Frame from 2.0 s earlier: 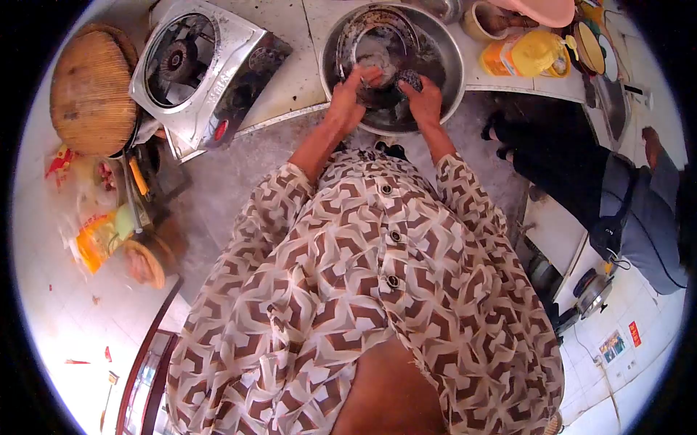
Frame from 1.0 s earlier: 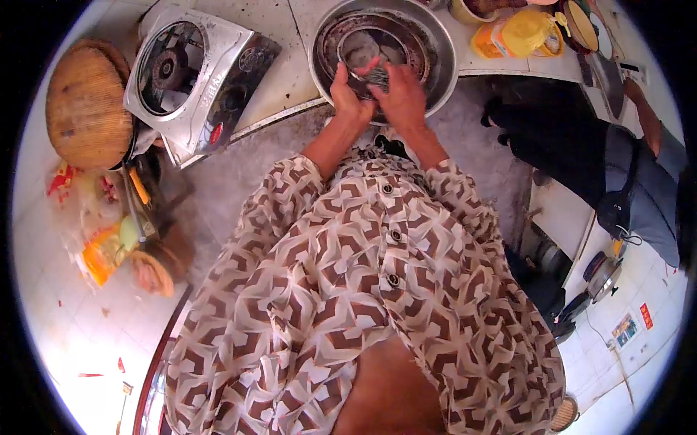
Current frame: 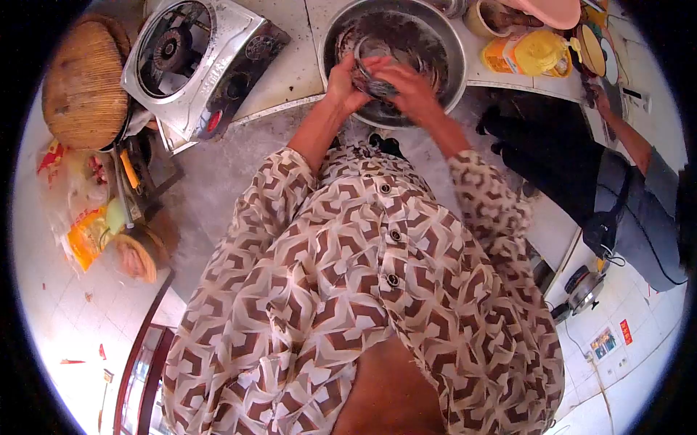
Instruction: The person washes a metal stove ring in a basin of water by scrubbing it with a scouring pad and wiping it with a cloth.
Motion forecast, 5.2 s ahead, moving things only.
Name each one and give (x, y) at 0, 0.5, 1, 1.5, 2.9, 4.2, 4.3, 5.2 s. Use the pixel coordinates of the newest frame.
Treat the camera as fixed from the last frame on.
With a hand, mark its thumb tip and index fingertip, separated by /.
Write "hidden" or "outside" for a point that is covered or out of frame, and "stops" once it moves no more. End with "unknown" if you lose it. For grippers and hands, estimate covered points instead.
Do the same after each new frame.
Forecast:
metal stove ring: (387, 60) (380, 60) (384, 58) (387, 57) (370, 36) (358, 42) (357, 47) (345, 47)
steel wool scouring pad: (380, 85) (376, 91) (374, 99) (410, 92) (420, 48) (309, 59) (315, 63) (299, 30)
left hand: (347, 54)/(377, 58) (336, 51)/(364, 55) (337, 51)/(364, 54) (340, 47)/(366, 51) (337, 26)/(350, 27) (279, 59)/(313, 40) (286, 62)/(319, 45) (281, 64)/(307, 46)
right hand: (392, 96)/(380, 73) (385, 106)/(378, 83) (388, 107)/(375, 89) (420, 103)/(408, 81) (419, 48)/(421, 40) (315, 63)/(310, 42) (321, 66)/(312, 47) (293, 37)/(300, 15)

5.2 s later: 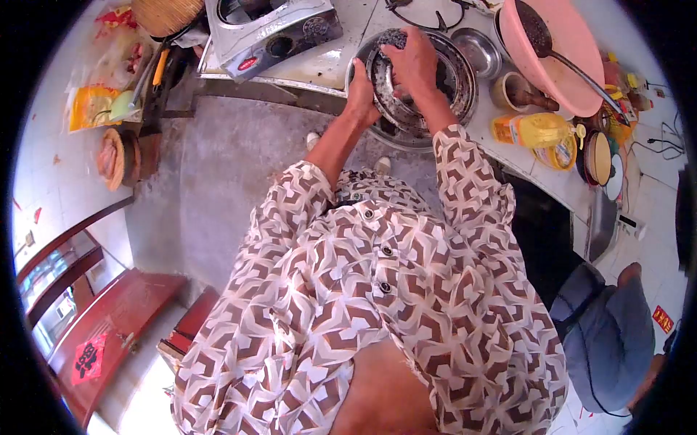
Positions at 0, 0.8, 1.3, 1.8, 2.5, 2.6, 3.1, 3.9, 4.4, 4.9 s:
metal stove ring: (420, 82) (424, 80) (428, 85) (418, 85) (426, 91) (428, 94) (427, 96) (422, 96) stops
steel wool scouring pad: (393, 41) (377, 62) (400, 49) (434, 42) (479, 90) (478, 90) (478, 90) (473, 87) stops
left hand: (357, 61)/(389, 60) (354, 52)/(388, 54) (364, 58)/(396, 61) (353, 61)/(387, 64) (383, 74)/(390, 68) (384, 67)/(386, 67) (390, 67)/(395, 65) (385, 68)/(389, 68) (377, 66)/(379, 60) (378, 68)/(378, 70)
right hand: (384, 43)/(403, 29) (376, 61)/(386, 47) (395, 50)/(404, 37) (434, 39)/(446, 28) (476, 80)/(474, 68) (473, 81)/(474, 64) (473, 82)/(474, 61) (467, 79)/(466, 59) stops

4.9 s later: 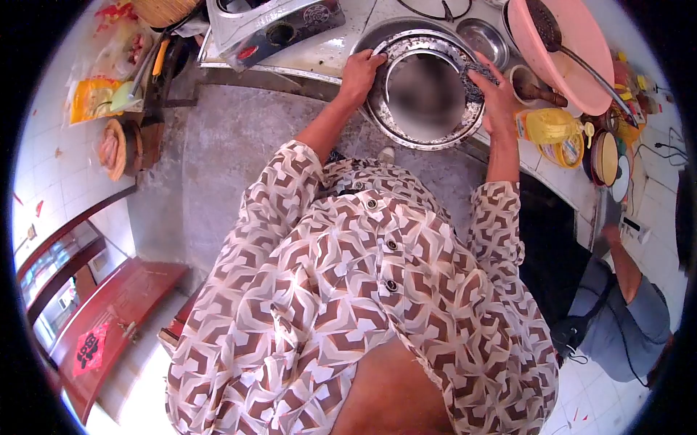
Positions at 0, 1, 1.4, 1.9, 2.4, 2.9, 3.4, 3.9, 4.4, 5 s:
metal stove ring: (426, 89) (419, 80) (416, 85) (424, 89) (433, 82) (419, 76) (460, 30) (386, 22) (357, 49) (401, 64)
steel wool scouring pad: (477, 82) (476, 64) (421, 41) (424, 31) (412, 28) (387, 34) (500, 66) (476, 83) stops
grey cloth: (410, 72) (410, 72) (410, 72) (410, 72) (410, 72) (410, 72) (410, 72) (418, 70) (424, 68) (386, 77)
left hand: (381, 57)/(381, 59) (362, 45)/(399, 61) (361, 56)/(394, 64) (370, 57)/(402, 69) (381, 52)/(405, 67) (372, 43)/(393, 53) (426, 40)/(442, 17) (352, 21)/(356, 24) (323, 39)/(342, 54) (365, 53)/(376, 58)
right hand: (470, 72)/(473, 54) (476, 61)/(477, 46) (419, 40)/(427, 30) (413, 40)/(418, 25) (405, 30)/(408, 16) (400, 42)/(402, 28) (475, 64)/(481, 55) (418, 83)/(420, 66) (428, 69)/(430, 59) (395, 108)/(388, 92)

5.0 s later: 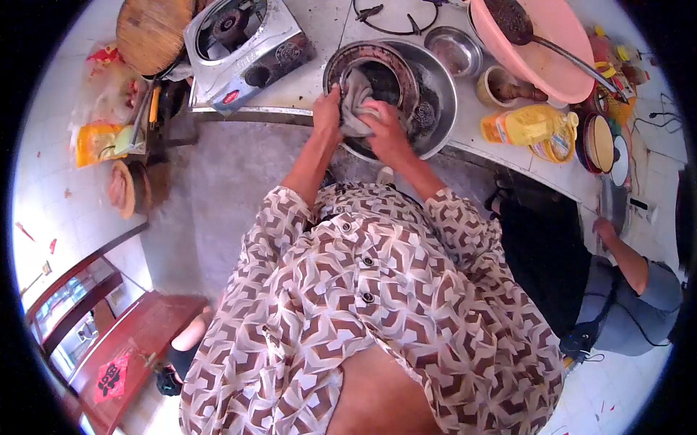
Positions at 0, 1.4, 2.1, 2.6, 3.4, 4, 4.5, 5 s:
metal stove ring: (371, 88) (376, 107) (377, 110) (379, 110) stops
grey cloth: (356, 104) (352, 77) (385, 110) (355, 85) (355, 91) (361, 83) (360, 101) (360, 85)
left hand: (336, 84)/(348, 87) (326, 79)/(356, 86) (331, 74)/(357, 78) (341, 80)/(357, 79) (337, 84)/(360, 81) stops
right hand: (371, 132)/(361, 118) (369, 66)/(361, 59) (389, 105)/(389, 94) (359, 94)/(353, 85) (364, 99)/(359, 91) (370, 85)/(371, 80) (367, 121)/(355, 116) (362, 88)/(361, 81)

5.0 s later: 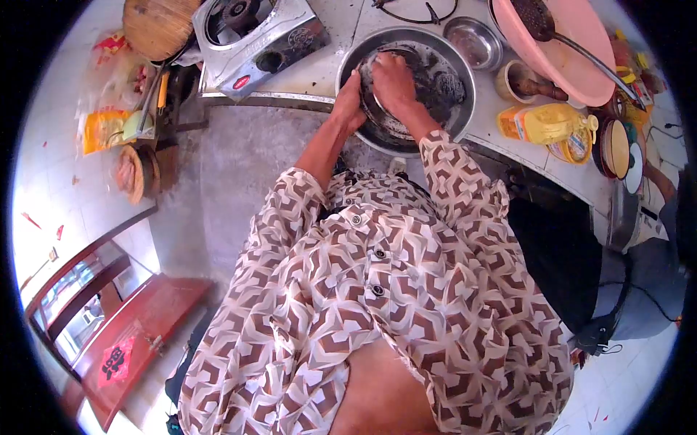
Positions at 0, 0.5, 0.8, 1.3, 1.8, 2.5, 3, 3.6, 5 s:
grey cloth: (375, 72) (398, 100) (377, 81) (365, 83) (371, 82) (381, 73) (372, 81) (362, 81) (374, 91)
left hand: (356, 70)/(377, 70) (362, 69)/(380, 71) (359, 77)/(376, 77) (336, 82)/(361, 77) (350, 82)/(376, 81) (349, 82)/(373, 83) (349, 81)/(373, 81) (339, 79)/(363, 72) (350, 73)/(372, 74)
right hand: (377, 75)/(375, 68) (412, 135)/(397, 128) (379, 90)/(374, 79) (380, 90)/(365, 79) (376, 91)/(375, 81) (387, 75)/(386, 66) (385, 89)/(372, 79) (373, 90)/(363, 82) (390, 113)/(371, 107)

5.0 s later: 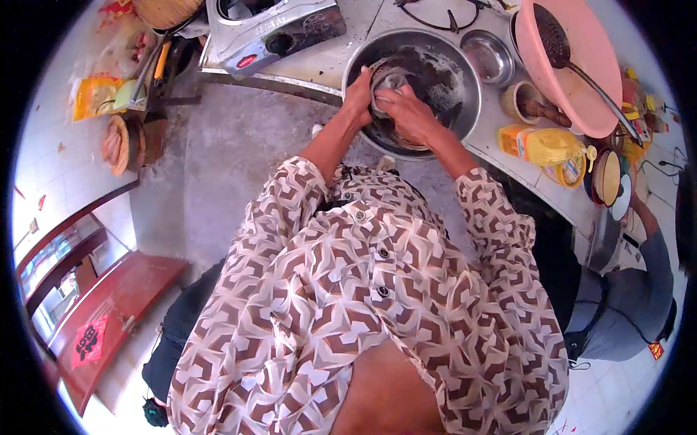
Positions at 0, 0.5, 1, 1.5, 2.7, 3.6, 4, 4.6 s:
metal stove ring: (404, 104) (396, 93) (403, 101) (402, 102) (368, 57) (379, 86) (388, 92) (400, 93)
steel wool scouring pad: (441, 98) (441, 98) (441, 98) (441, 98) hidden (440, 103) (391, 82) (371, 68)
grey cloth: (387, 89) (381, 70) (381, 78) (380, 82) (421, 83) (402, 88) hidden hidden
left hand: (363, 67)/(384, 70) (350, 76)/(373, 74) (358, 75)/(380, 76) (361, 72)/(380, 72) (341, 58)/(329, 27) (315, 74)/(348, 70) (333, 72)/(365, 72) (345, 75)/(373, 76)
right hand: (398, 113)/(380, 104) (392, 74)/(385, 61) (391, 92)/(380, 80) (393, 98)/(380, 87) (429, 74)/(432, 60) (440, 80)/(437, 80) (387, 80)/(397, 61) (376, 65)/(386, 53)

